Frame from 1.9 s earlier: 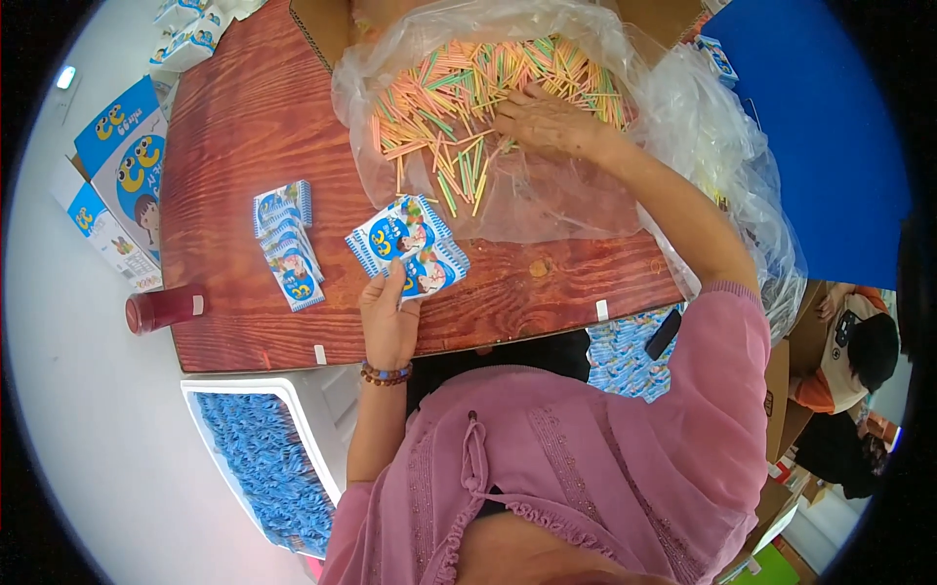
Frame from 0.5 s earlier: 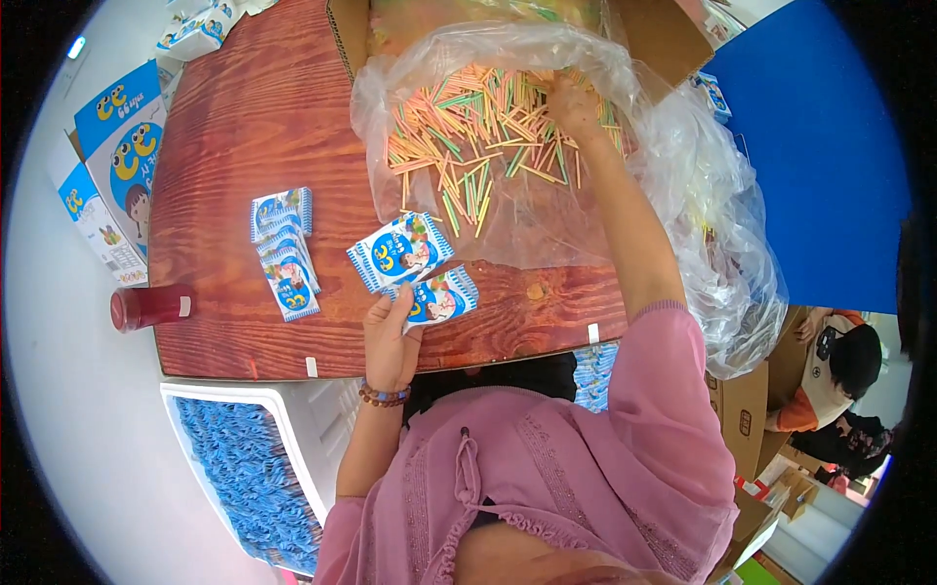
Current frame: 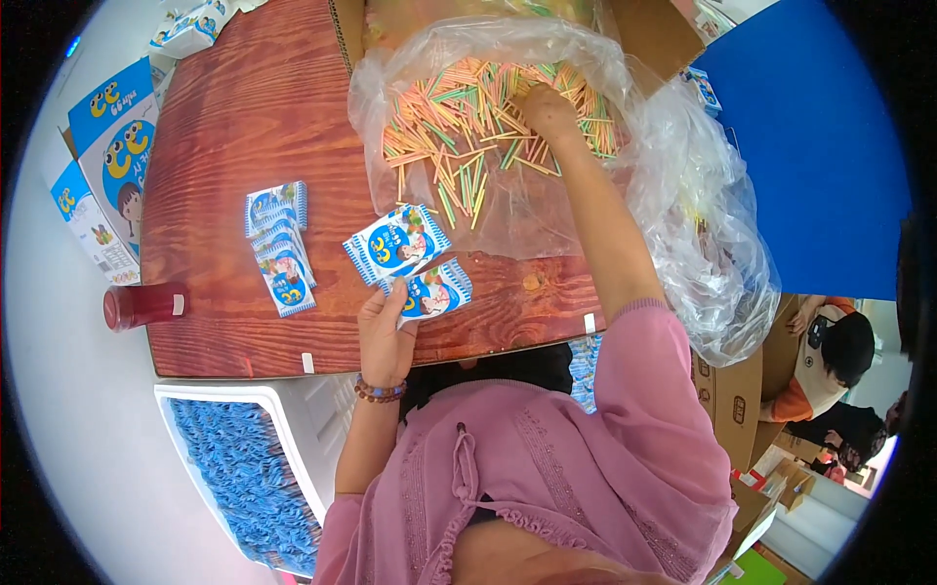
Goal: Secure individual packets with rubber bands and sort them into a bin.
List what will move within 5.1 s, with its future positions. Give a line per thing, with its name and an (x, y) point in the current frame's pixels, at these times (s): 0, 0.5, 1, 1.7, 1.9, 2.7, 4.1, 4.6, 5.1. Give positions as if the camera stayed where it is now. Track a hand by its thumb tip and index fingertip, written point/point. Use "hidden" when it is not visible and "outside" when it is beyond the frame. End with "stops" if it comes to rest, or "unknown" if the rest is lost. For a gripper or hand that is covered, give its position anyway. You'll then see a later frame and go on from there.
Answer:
blue and white candy packet: (432, 292) (431, 291) (444, 291) (429, 244) (436, 215) (434, 219) (295, 286) (291, 254) (294, 265)
blue and white candy packet: (395, 243) (395, 243) (395, 243) (395, 243) (395, 243) (395, 243) (395, 243) (395, 243) (409, 220)
bunch of pastel candy sticks: hidden (523, 93) (514, 131) (531, 130) (517, 156) (462, 192) hidden hidden hidden
left hand: (399, 284)/(409, 273) (398, 284)/(408, 273) (408, 284)/(420, 275) (389, 245)/(405, 237) (394, 224)/(412, 219) (393, 223)/(410, 213) (296, 291)/(276, 283) (315, 264)/(259, 256) (311, 268)/(259, 260)
right hand: (525, 98)/(532, 101) (526, 96)/(528, 95) (504, 129)/(501, 115) (532, 114)/(517, 110) (528, 139)/(511, 127) (477, 191)/(452, 160) (296, 268)/(308, 269) (395, 208)/(395, 196) (431, 213)/(431, 193)

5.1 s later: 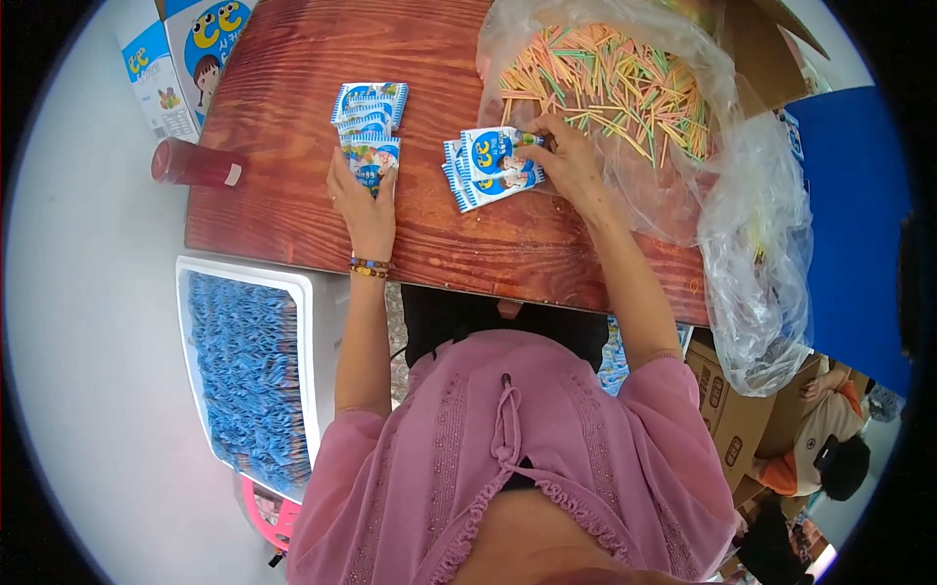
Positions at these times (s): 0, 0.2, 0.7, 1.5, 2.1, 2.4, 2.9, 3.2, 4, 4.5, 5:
blue and white candy packet: (501, 152) (501, 146) (493, 161) (493, 156) (501, 166) (503, 174) (508, 174) (520, 187) (513, 251) (513, 261) (517, 260)
left hand: (387, 171)/(336, 150) (378, 171)/(332, 154) (435, 167)/(402, 140) (483, 150)/(477, 138) (484, 164)/(487, 153) (484, 167)/(486, 156) (477, 159)/(492, 157) (493, 167)/(507, 162) (492, 231)/(500, 237) (491, 243)/(498, 249) (496, 244)/(504, 248)
right hand: (523, 152)/(528, 135) (527, 145)/(531, 135) (530, 151)/(527, 116) (528, 141)/(519, 137) (535, 171)/(531, 167) (538, 172)/(535, 179) (565, 191)/(559, 178) (545, 210)/(533, 188) (650, 81)/(656, 74) (649, 78)/(652, 75) (656, 72)/(653, 63)

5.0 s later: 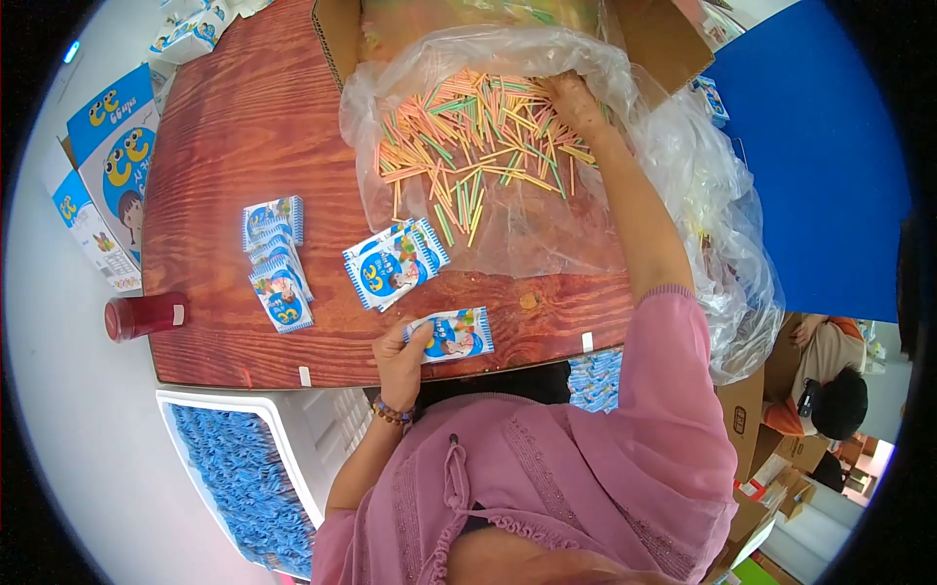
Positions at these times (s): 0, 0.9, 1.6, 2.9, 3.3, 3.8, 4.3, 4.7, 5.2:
blue and white candy packet: (449, 335) (449, 332) (432, 321) (430, 249) (423, 251) (360, 248) (301, 297) (285, 304) (294, 312)
bunch of pastel candy sticks: hidden (518, 137) (522, 154) (480, 212) (451, 235) hidden hidden hidden hidden
left hand: (424, 328)/(432, 330) (426, 323)/(434, 320) (407, 309)/(418, 307) (393, 246)/(405, 240) (390, 245)/(402, 236) (334, 260)/(351, 231) (304, 299)/(296, 285) (299, 333)/(264, 324) (316, 324)/(271, 314)
right hand: (548, 86)/(543, 77) (508, 148)/(512, 135) (511, 159)/(511, 151) (481, 207)/(455, 175) (461, 214)/(426, 200) (409, 233)/(396, 214) (319, 278)/(320, 278) (293, 282)/(305, 275) (445, 200)/(448, 178)

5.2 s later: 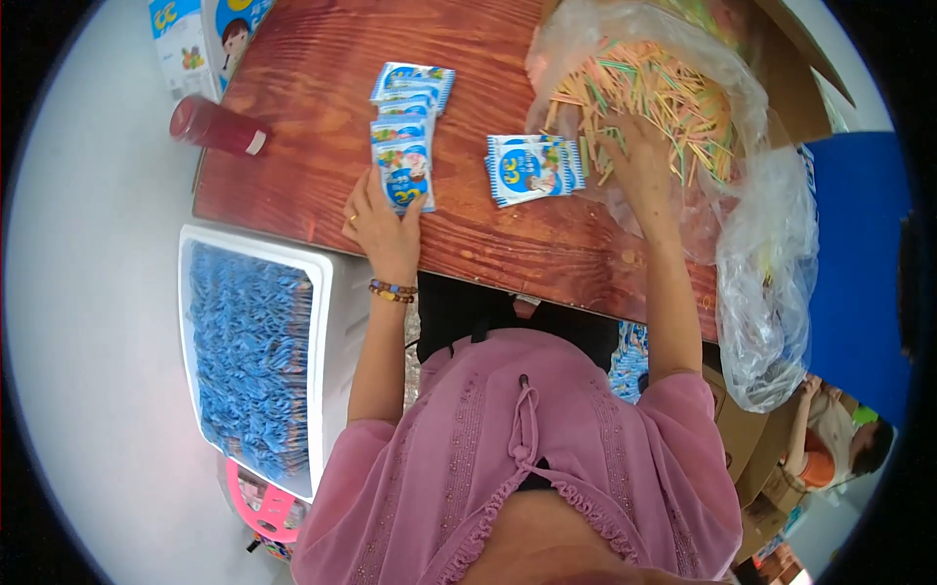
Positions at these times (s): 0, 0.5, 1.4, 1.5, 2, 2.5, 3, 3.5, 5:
blue and white candy packet: (530, 171) (553, 164) (600, 176) (603, 180) (617, 181) (630, 199) (638, 204) (598, 243) (573, 235)
left hand: (416, 199)/(374, 169) (504, 171)/(479, 155) (529, 163)/(533, 155) (529, 165)/(534, 158) (513, 158)/(526, 157) (536, 170)/(547, 163) (545, 174)/(559, 172) (525, 222)/(538, 226) (515, 227)/(526, 227)
right hand: (601, 135)/(607, 119) (548, 169)/(552, 133) (568, 174)/(558, 163) (568, 178)/(558, 166) (605, 185)/(600, 174) (590, 220)/(584, 199) (591, 218)/(581, 198) (707, 128)/(706, 119) (663, 108)/(660, 97)

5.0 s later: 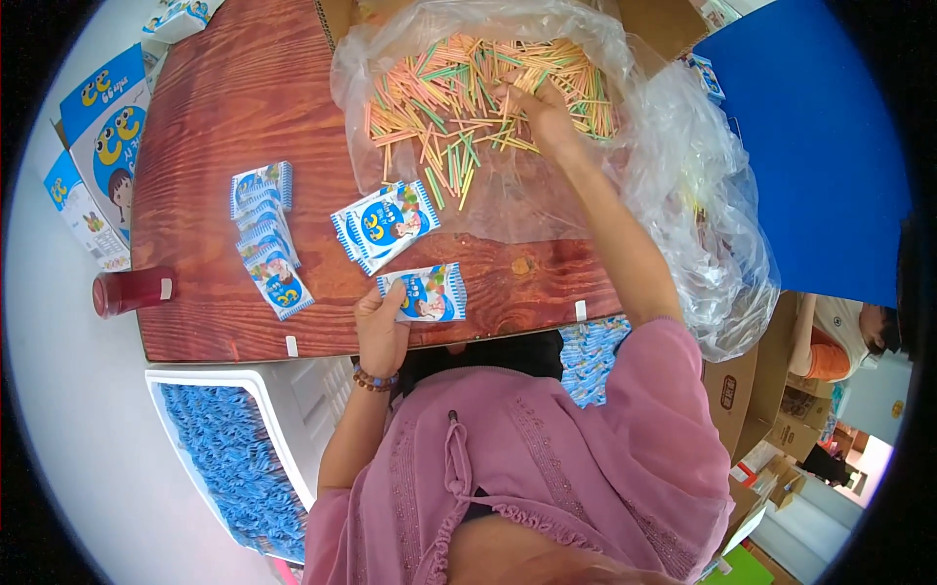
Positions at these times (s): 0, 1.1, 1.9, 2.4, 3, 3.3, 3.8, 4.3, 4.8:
blue and white candy packet: (422, 294) (425, 200) (420, 197) (419, 195) (388, 180) (374, 204) (286, 284) (280, 263) (278, 287)
bunch of pastel candy sticks: (524, 83) (516, 147) (453, 171) (441, 170) hidden hidden hidden hidden hidden
left hand: (397, 285)/(406, 280) (383, 203)/(398, 194) (380, 201)/(393, 191) (380, 201)/(395, 188) (360, 199)/(375, 173) (375, 216)/(377, 192) (293, 296)/(262, 289) (312, 267)/(251, 263) (341, 254)/(307, 238)
right hand: (514, 92)/(508, 82) (516, 137)/(490, 122) (461, 160)/(436, 126) (459, 160)/(431, 112) (428, 177)/(415, 157) (406, 170)/(395, 179) (287, 254)/(299, 258) (470, 138)/(471, 121) (423, 197)/(424, 173)

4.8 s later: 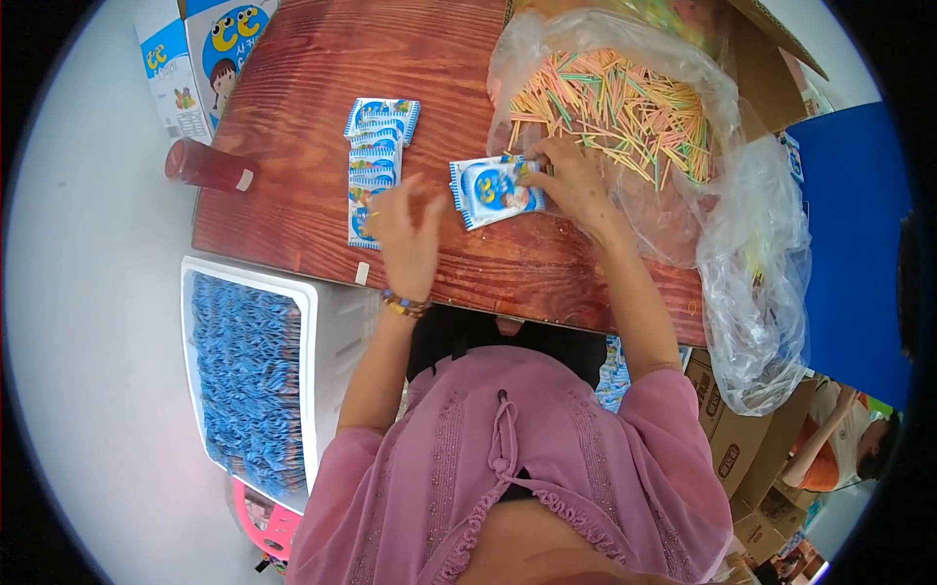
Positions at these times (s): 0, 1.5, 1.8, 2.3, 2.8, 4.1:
blue and white candy packet: (501, 190) (529, 189) (540, 200) (543, 200) (532, 202) (506, 198)
left hand: (444, 202)/(417, 177) (480, 174)/(495, 173) (486, 181)/(502, 184) (491, 191)/(504, 188) (497, 196)/(500, 186) (464, 197)/(482, 203)
right hand: (531, 178)/(538, 157) (553, 191)/(547, 179) (558, 190)/(551, 179) (549, 197)/(536, 185) (541, 201)/(531, 190) (543, 220)/(530, 202)

